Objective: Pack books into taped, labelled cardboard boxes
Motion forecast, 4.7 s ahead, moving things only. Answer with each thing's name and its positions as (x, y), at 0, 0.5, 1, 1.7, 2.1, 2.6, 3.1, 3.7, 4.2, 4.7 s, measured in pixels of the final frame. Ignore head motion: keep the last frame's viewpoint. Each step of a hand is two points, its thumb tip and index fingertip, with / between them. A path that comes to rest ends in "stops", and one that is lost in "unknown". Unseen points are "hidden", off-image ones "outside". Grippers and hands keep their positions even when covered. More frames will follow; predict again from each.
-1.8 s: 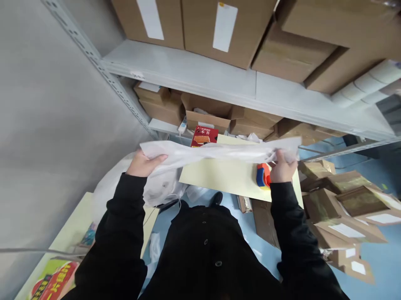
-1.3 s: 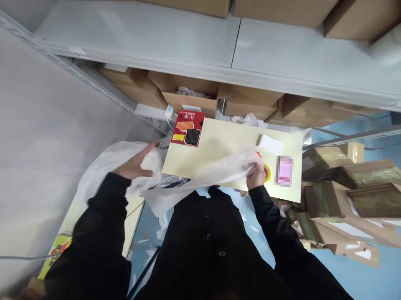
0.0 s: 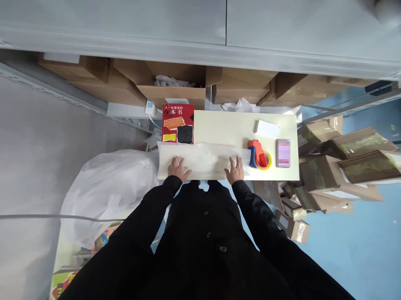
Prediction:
white foam wrapping sheet: (204, 161) (199, 161) (192, 161) (192, 161) (192, 161) (192, 161) (192, 161) (203, 162) (204, 164) (206, 166)
red book: (178, 124) (178, 124) (177, 124) (181, 119) (224, 152) (231, 159) (231, 159) (237, 159) (208, 160) (209, 160)
left hand: (191, 171)/(184, 159) (190, 176)/(179, 158) (169, 137)/(166, 135) (165, 133)/(162, 126) (208, 170)/(207, 158) (216, 176)/(217, 163) (215, 176)/(218, 164) (225, 170)/(225, 162) (198, 164)/(197, 162) (198, 173)/(195, 162)
right hand: (226, 169)/(229, 159) (225, 169)/(232, 156) (190, 136)/(194, 132) (193, 127)/(193, 128) (237, 167)/(235, 162) (239, 175)/(243, 168) (239, 167)/(239, 164) (241, 173)/(243, 165) (222, 171)/(226, 163) (222, 167)/(224, 162)

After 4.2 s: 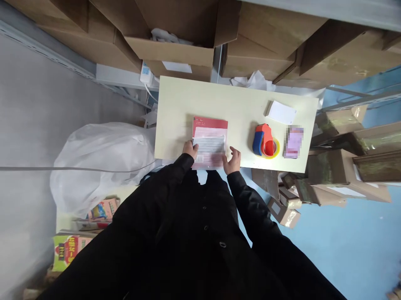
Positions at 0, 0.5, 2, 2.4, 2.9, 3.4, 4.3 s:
white foam wrapping sheet: (204, 148) (206, 150) (193, 140) (193, 139) (181, 115) (182, 106) (177, 102)
red book: (209, 142) (209, 143) (192, 134) (191, 135) (179, 108) (180, 99) (176, 95)
left hand: (197, 146)/(196, 144) (196, 156)/(193, 144) (180, 139)/(175, 130) (181, 152)/(173, 143) (168, 131)/(163, 120) (167, 122)/(160, 111) (166, 203)/(162, 197)
right hand: (222, 156)/(228, 148) (223, 152)/(226, 147) (205, 153)/(212, 145) (201, 155)/(207, 147) (189, 128)/(195, 122) (189, 122)/(201, 114) (193, 176)/(191, 169)

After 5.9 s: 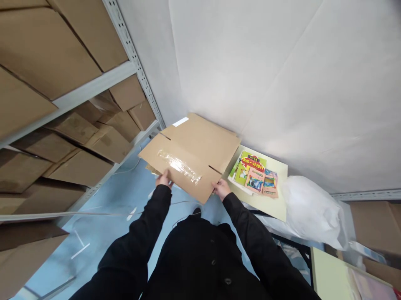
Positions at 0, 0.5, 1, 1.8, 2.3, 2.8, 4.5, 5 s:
brown cardboard box with white label: (190, 156) (185, 168) (228, 191) (395, 280) hidden outside hidden hidden
right hand: (208, 182)/(211, 182) (195, 206)/(197, 209) (244, 172)/(244, 168) outside unknown

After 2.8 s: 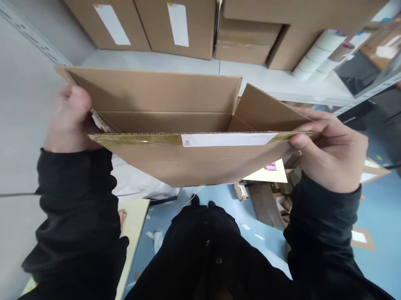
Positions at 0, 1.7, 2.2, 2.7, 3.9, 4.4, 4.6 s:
brown cardboard box with white label: (185, 129) (213, 145) (210, 141) (211, 151) (214, 154) stops
left hand: (74, 85)/(87, 85) (183, 139)/(180, 117) (187, 135)/(181, 115) unknown
right hand: (289, 136)/(294, 130) (256, 170)/(257, 170) (251, 162)/(253, 165) (253, 169)/(256, 172) (246, 163)/(248, 158) (245, 143)/(251, 129) (243, 155)/(242, 148)

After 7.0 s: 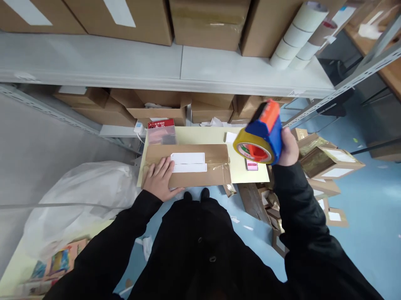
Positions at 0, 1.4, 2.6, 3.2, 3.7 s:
brown cardboard box with white label: (187, 165) (172, 176) (186, 168) (187, 164) (188, 164)
blue and orange tape dispenser: (258, 135) (191, 162) (227, 161) (249, 158) (252, 157)
left hand: (183, 188)/(174, 161) (136, 162)/(136, 164) (177, 190)/(165, 153) (233, 189)/(227, 156) (231, 187)/(232, 162)
right hand: (270, 127)/(251, 136) (191, 149)/(207, 157) (222, 150)/(235, 157) (245, 151)/(252, 158) (245, 153)/(254, 151)

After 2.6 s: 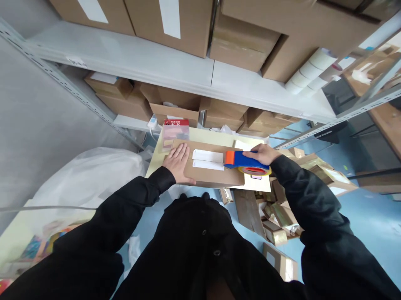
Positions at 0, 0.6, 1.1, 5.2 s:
blue and orange tape dispenser: (247, 162) (264, 164) (265, 164) (264, 147)
left hand: (195, 184)/(188, 148) (246, 190)/(242, 159) (244, 189)/(246, 166) (207, 168)/(203, 152)
right hand: (243, 152)/(252, 161) (260, 157)/(264, 165) (259, 160)/(265, 159) (272, 147)/(263, 146)

